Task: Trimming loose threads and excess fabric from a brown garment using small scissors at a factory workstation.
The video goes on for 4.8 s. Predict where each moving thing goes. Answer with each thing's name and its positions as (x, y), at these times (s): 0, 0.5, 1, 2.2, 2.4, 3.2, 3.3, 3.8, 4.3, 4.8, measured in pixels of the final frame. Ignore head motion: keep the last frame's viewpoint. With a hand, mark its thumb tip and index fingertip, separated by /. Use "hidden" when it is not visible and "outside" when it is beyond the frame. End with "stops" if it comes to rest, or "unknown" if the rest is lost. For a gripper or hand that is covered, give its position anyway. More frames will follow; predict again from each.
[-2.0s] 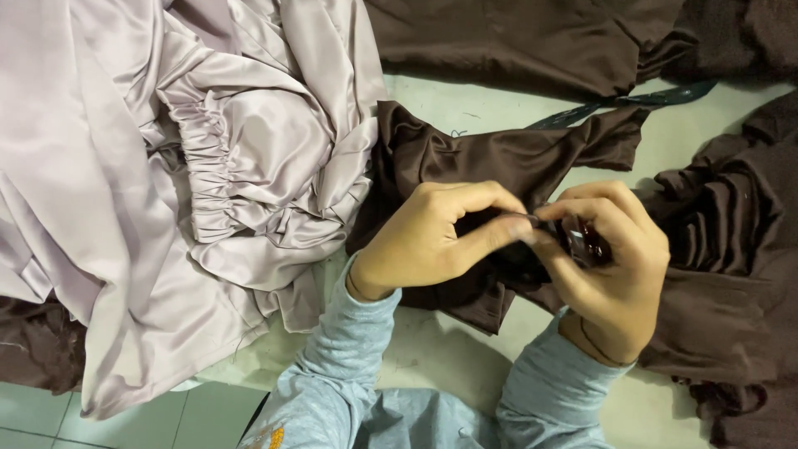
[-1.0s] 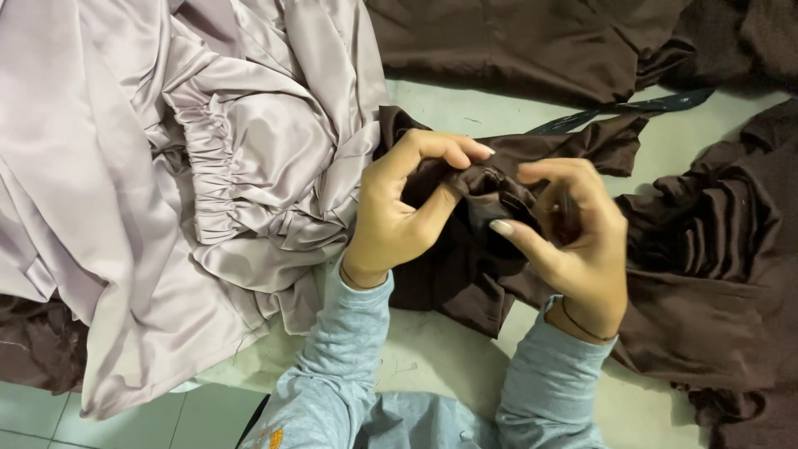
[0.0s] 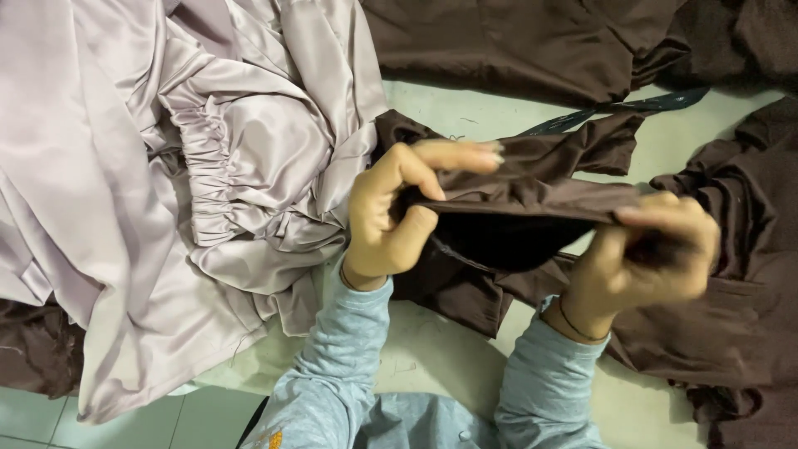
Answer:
brown satin garment: (505, 224) (507, 223) (501, 219) (497, 219) (497, 219) (523, 223) (522, 225) (522, 234) (530, 230) (507, 224)
small red-handled thread scissors: (655, 243) (623, 191) (626, 229) (582, 224) (586, 226) (728, 239) (730, 238) (708, 234) (720, 219) (625, 190)
left hand: (435, 198)/(429, 201) (449, 178)/(468, 161) (445, 174)/(484, 137) (459, 180)/(503, 146) (467, 179)/(505, 147) (457, 192)/(458, 192) (465, 201)/(463, 206) (430, 168)/(433, 185) (453, 170)/(449, 171) (466, 171)/(482, 162)
right hand: (631, 219)/(625, 220) (593, 207)/(586, 153) (591, 200)/(603, 161) (553, 203)/(601, 182) (560, 215)/(615, 154) (702, 205)/(709, 219) (715, 214)/(713, 219) (665, 217)/(655, 223) (687, 194)/(669, 203) (617, 165)/(591, 137)

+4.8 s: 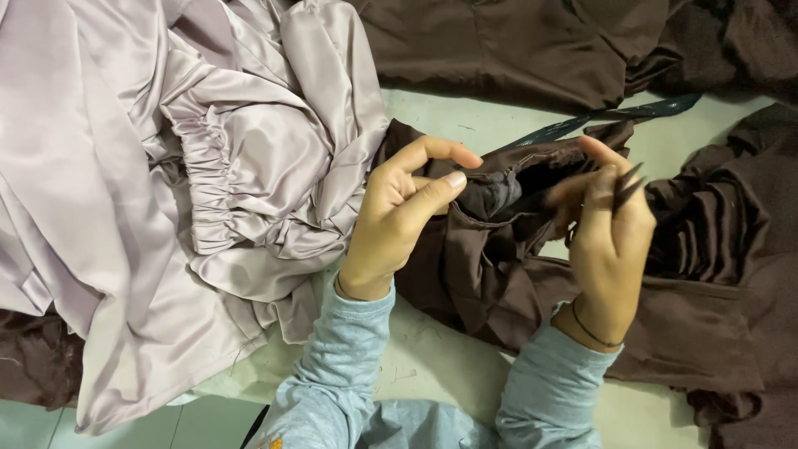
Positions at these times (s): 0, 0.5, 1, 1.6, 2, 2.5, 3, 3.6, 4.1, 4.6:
brown satin garment: (501, 231) (492, 231) (498, 237) (503, 237) (505, 237) (505, 241) (518, 245) (522, 246) (508, 238) (505, 234)
small red-handled thread scissors: (617, 196) (543, 221) (548, 219) (558, 219) (565, 221) (579, 231) (674, 207) (614, 238) (582, 226) (597, 212)
left hand: (460, 179)/(476, 170) (466, 178)/(482, 154) (474, 194)/(492, 162) (482, 195)/(498, 162) (481, 195)/(498, 166) (495, 205)/(513, 187) (497, 216)/(524, 187) (513, 228)/(516, 228) (481, 198)/(501, 186) (484, 190)/(479, 189)
right hand: (608, 171)/(582, 144) (515, 217)/(549, 173) (521, 213)/(566, 192) (518, 214)/(573, 189) (527, 211)/(571, 192) (518, 211)/(533, 201) (683, 184)/(601, 185) (539, 223)/(566, 230) (532, 187)/(537, 194) (612, 213)/(596, 146)

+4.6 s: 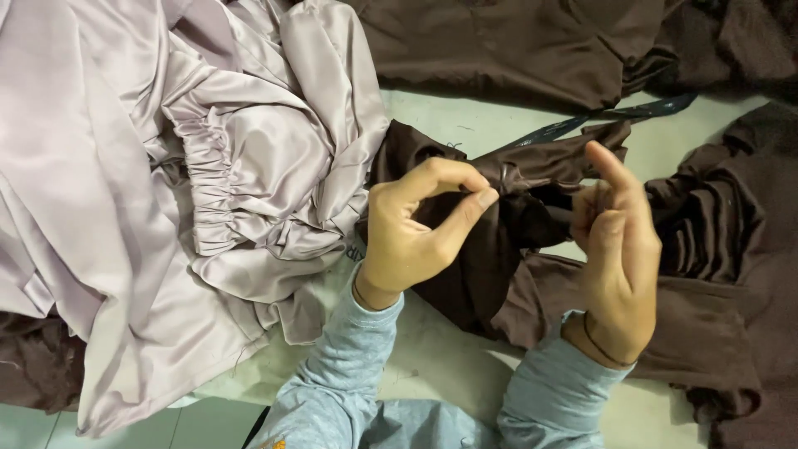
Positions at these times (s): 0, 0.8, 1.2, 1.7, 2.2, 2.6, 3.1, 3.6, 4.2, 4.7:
brown satin garment: (509, 234) (515, 241) (522, 244) (517, 240) (510, 241) (512, 242) (517, 246) (516, 242) (546, 232) (549, 239)
small red-handled thread scissors: (598, 212) (570, 235) (602, 246) (585, 251) (569, 240) (563, 238) (567, 237) (583, 230) (728, 252) (720, 247)
left hand: (488, 192)/(483, 190) (511, 220)/(504, 184) (517, 227)/(515, 187) (513, 218)/(510, 175) (511, 217)/(506, 175) (518, 225)/(523, 183) (521, 230)/(522, 186) (515, 213)/(516, 194) (462, 215)/(468, 199) (482, 196)/(481, 216)
right hand: (614, 214)/(597, 147) (542, 224)/(575, 214) (553, 252)/(583, 189) (550, 268)/(537, 224) (529, 232)/(563, 214) (529, 231)/(555, 214) (531, 231)/(552, 219) (536, 211)/(545, 210) (774, 209)/(734, 235) (782, 203)/(716, 237)

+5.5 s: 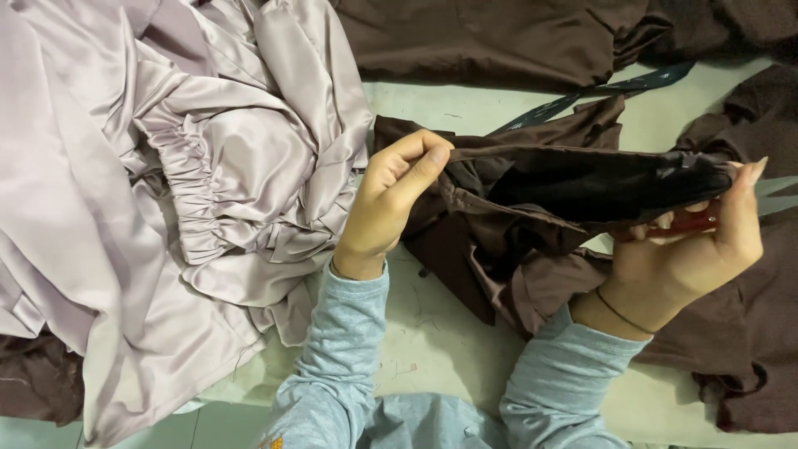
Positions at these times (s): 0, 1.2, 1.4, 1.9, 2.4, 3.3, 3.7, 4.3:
brown satin garment: (536, 215) (514, 207) (497, 211) (494, 216) (500, 215) (502, 208) (506, 197) (460, 168)
small red-handled thread scissors: (711, 215) (665, 182) (628, 172) (538, 209) (540, 208) (578, 204) (668, 183) (685, 179)
left hand: (444, 148)/(443, 174) (454, 164)/(463, 154) (456, 167)/(466, 153) (483, 188)/(493, 173) (486, 196)/(500, 188) (489, 238)/(484, 126) (454, 162)/(462, 147) (374, 110)/(339, 48)
right hand: (759, 164)/(709, 199) (631, 146)/(651, 117) (605, 155)/(648, 104) (515, 188)/(530, 168) (515, 195)/(531, 179) (544, 194)/(554, 190) (669, 146)/(634, 151) (674, 142)/(666, 132)

